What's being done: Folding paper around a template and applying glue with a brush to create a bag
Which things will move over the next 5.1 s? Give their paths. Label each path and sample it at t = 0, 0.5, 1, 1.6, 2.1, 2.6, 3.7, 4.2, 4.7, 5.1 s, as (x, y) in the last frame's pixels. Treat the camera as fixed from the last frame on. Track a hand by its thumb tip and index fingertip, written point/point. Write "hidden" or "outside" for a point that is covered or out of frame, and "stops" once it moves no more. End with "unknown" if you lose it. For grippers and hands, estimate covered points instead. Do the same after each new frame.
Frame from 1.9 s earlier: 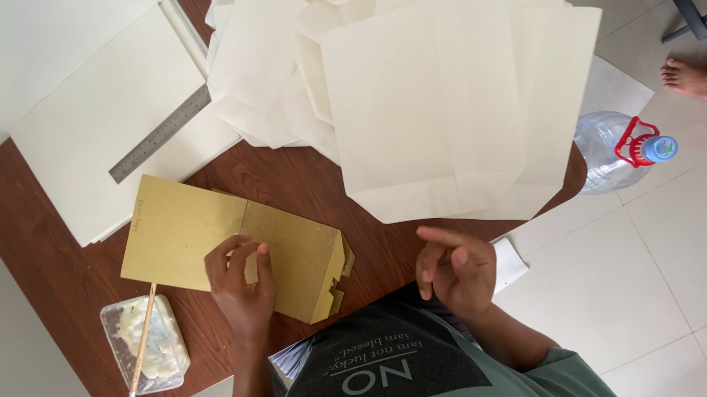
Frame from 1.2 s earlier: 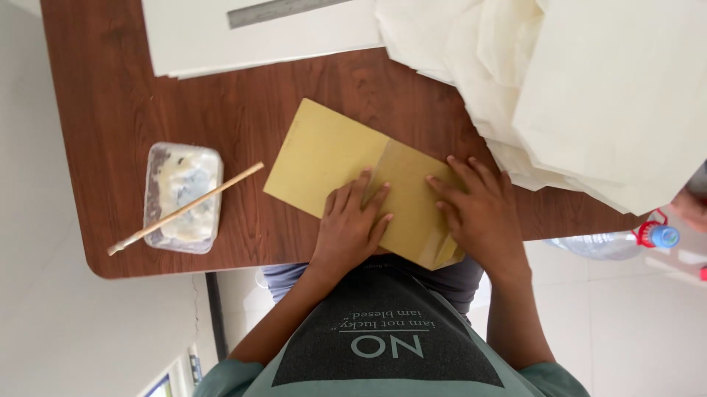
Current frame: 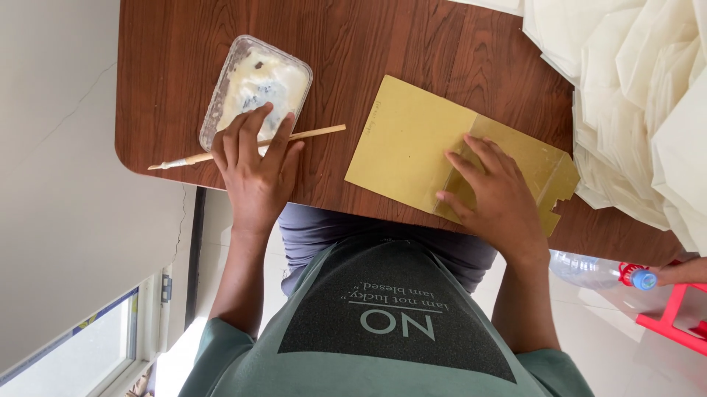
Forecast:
steel ruler: outside outside outside outside outside outside (443, 18) (443, 18) (443, 18) outside
white paper sheet: outside outside outside outside outside outside outside (426, 154) (347, 205) (403, 247)
left hand: (300, 136)/(293, 120) (343, 41)/(343, 21) outside outside outside outside (198, 130)/(195, 133) (379, 263)/(382, 219) (337, 254)/(341, 259) (321, 241)/(325, 247)
right hand: (437, 194)/(445, 156) outside outside outside outside outside outside (482, 268)/(448, 245) (505, 159)/(489, 156) (458, 46)/(441, 2)

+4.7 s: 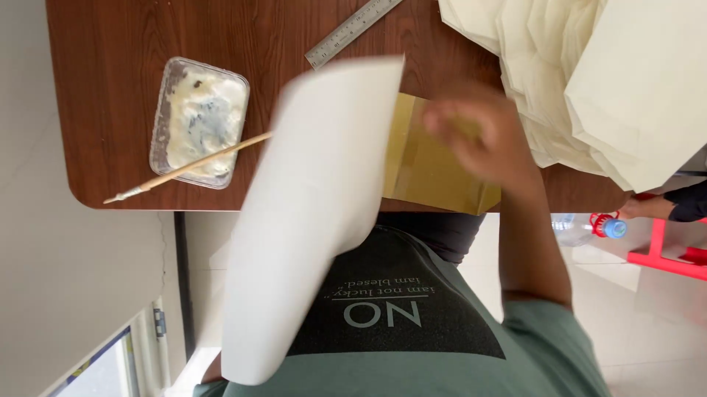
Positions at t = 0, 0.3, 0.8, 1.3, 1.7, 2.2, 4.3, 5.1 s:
yellow cardboard template: (425, 152) (425, 152) (425, 152) (425, 152) (425, 152) hidden (118, 90) (359, 172)
steel ruler: (356, 28) outside outside outside hidden hidden hidden hidden
white paper sheet: (315, 204) (373, 233) (365, 235) (355, 215) (339, 178) (378, 148) (435, 165) (427, 107)
left hand: (311, 252)/(316, 256) (294, 242)/(298, 247) (248, 224)/(242, 225) (264, 208)/(246, 193) (280, 214)/(254, 188) (341, 215)/(336, 196) outside/(3, 146) (315, 199)/(318, 199)
right hand: (435, 134)/(421, 133) (384, 38)/outside outside outside (536, 145)/(450, 126) (536, 193)/(505, 158) (505, 158)/(517, 167) (434, 177)/(420, 142)

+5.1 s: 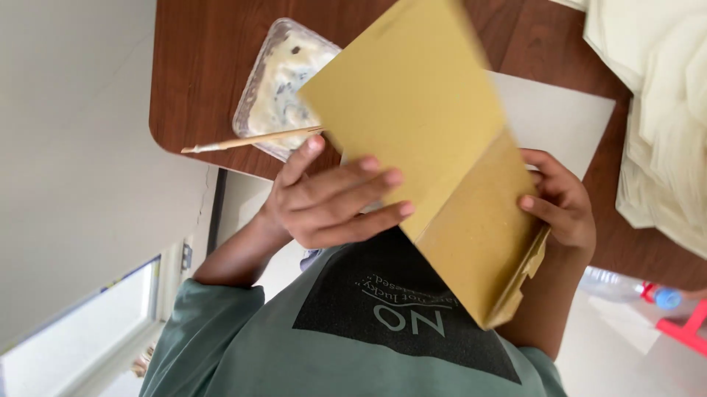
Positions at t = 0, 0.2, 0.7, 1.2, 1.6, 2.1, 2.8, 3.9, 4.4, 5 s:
yellow cardboard template: (442, 176) (523, 136) (503, 91) (535, 80) (528, 81) (469, 44) (460, 46) (462, 54) stops
clear plastic glue tub: (282, 90) (299, 79) (279, 58) (238, 47) stops
wooden glue brush: (260, 139) (277, 133) (260, 109) (238, 84) stops
white paper sheet: (536, 121) (536, 121) (536, 121) (414, 130) (398, 132) (397, 159) (391, 106) stops
left hand: (397, 199)/(408, 204) (367, 138)/(308, 60) (310, 107)/(236, 26) (401, 159)/(410, 119) (368, 152)/(365, 106) (368, 161)/(368, 111) (366, 142)/(363, 101) (362, 126)/(360, 99) stops
right hand: (520, 201)/(511, 157) (546, 186)/(554, 142) (528, 180)/(554, 132) (519, 206)/(589, 134) (531, 204)/(592, 149) (493, 143)/(516, 110) (437, 177)/(447, 154) (454, 183)/(461, 160) stops

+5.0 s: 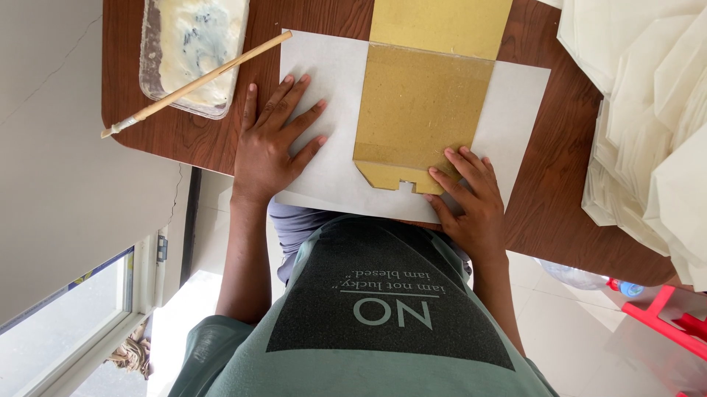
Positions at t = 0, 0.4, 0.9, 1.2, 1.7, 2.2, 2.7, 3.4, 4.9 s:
white paper sheet: (345, 125) (345, 125) (345, 125) (345, 125) (345, 125) (345, 125) (345, 125) (379, 127) (443, 120)
left hand: (328, 133)/(326, 105) (327, 134)/(326, 105) (328, 135)/(327, 105) (327, 134)/(326, 105) (328, 134)/(327, 104) (326, 134)/(324, 104) (260, 187)/(265, 189) (363, 199)/(352, 202) (411, 191)/(431, 118)

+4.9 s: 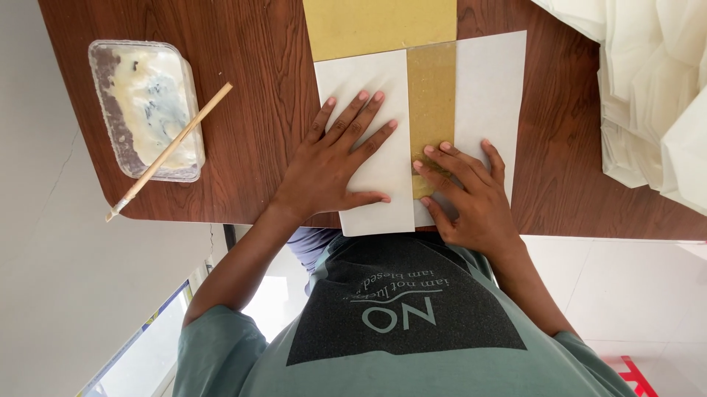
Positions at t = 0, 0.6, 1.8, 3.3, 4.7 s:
white paper sheet: (392, 141) (394, 140) (388, 151) (386, 144) (422, 148)
left hand: (398, 200)/(399, 122) (398, 199)/(398, 122) (369, 141)/(380, 118) (393, 165)/(386, 89) (383, 155)/(445, 137)
right hand: (421, 196)/(415, 166) (454, 178)/(449, 173) (346, 243)/(323, 205) (427, 118)/(422, 100) (495, 82)/(529, 33)

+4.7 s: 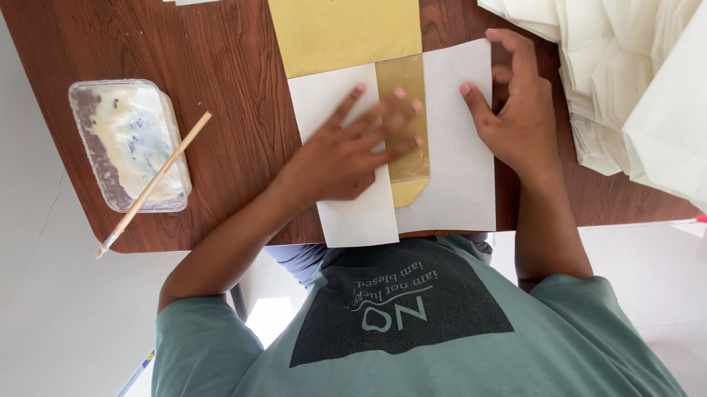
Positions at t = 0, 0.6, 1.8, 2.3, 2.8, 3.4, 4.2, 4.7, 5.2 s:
white paper sheet: (403, 154) (399, 154) (391, 156) (368, 160) (371, 157) (371, 155) (368, 144) (378, 138) (382, 140)
left hand: (366, 165)/(423, 142) (389, 179)/(427, 172) (386, 171)/(373, 83) (361, 131)/(362, 75) (365, 128)/(358, 66) (365, 125)/(361, 65) (377, 152)/(361, 62) (375, 155)/(357, 62) (388, 176)/(430, 156)
right hand: (465, 85)/(490, 37) (460, 85)/(481, 37) (458, 75)/(483, 107) (363, 100)/(380, 112) (365, 91)/(377, 104) (397, 74)/(375, 64) (421, 212)/(451, 192) (450, 203)/(458, 219) (473, 169)/(505, 114)

